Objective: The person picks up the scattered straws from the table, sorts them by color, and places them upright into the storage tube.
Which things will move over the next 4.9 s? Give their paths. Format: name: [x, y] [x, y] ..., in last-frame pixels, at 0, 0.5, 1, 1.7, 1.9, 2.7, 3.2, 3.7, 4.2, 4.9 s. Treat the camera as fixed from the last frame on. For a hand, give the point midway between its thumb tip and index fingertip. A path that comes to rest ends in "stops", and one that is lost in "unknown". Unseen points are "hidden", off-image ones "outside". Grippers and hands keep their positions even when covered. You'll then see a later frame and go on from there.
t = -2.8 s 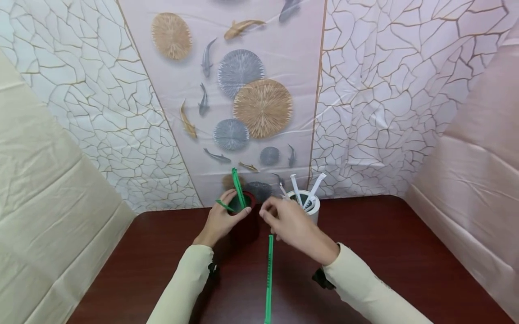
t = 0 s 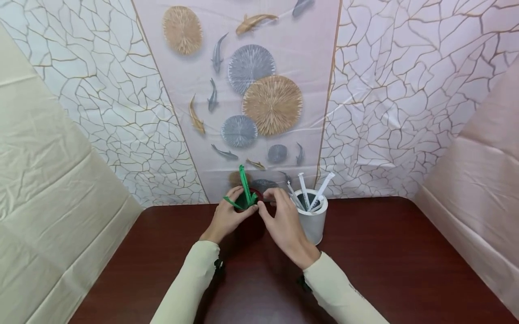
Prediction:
green wrapped straw: hidden hidden [203, 254] [203, 254] [203, 254] [200, 267] [192, 182] [211, 169] [228, 195] [233, 201]
left hand: [256, 196] [256, 196] [255, 198] [228, 202] [224, 213] [215, 254] [204, 175] [219, 167] [236, 197] [232, 196]
right hand: [265, 200] [262, 218] [258, 200] [250, 197] [249, 196] [249, 198] stops

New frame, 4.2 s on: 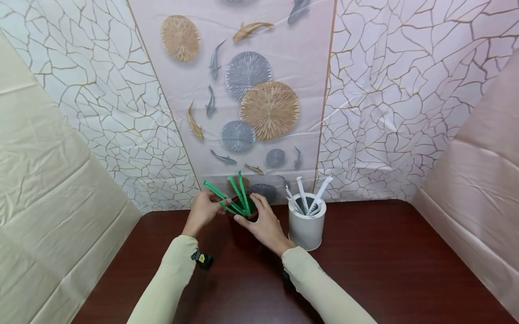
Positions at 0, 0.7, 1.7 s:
green wrapped straw: [225, 199] [231, 205] [231, 209]

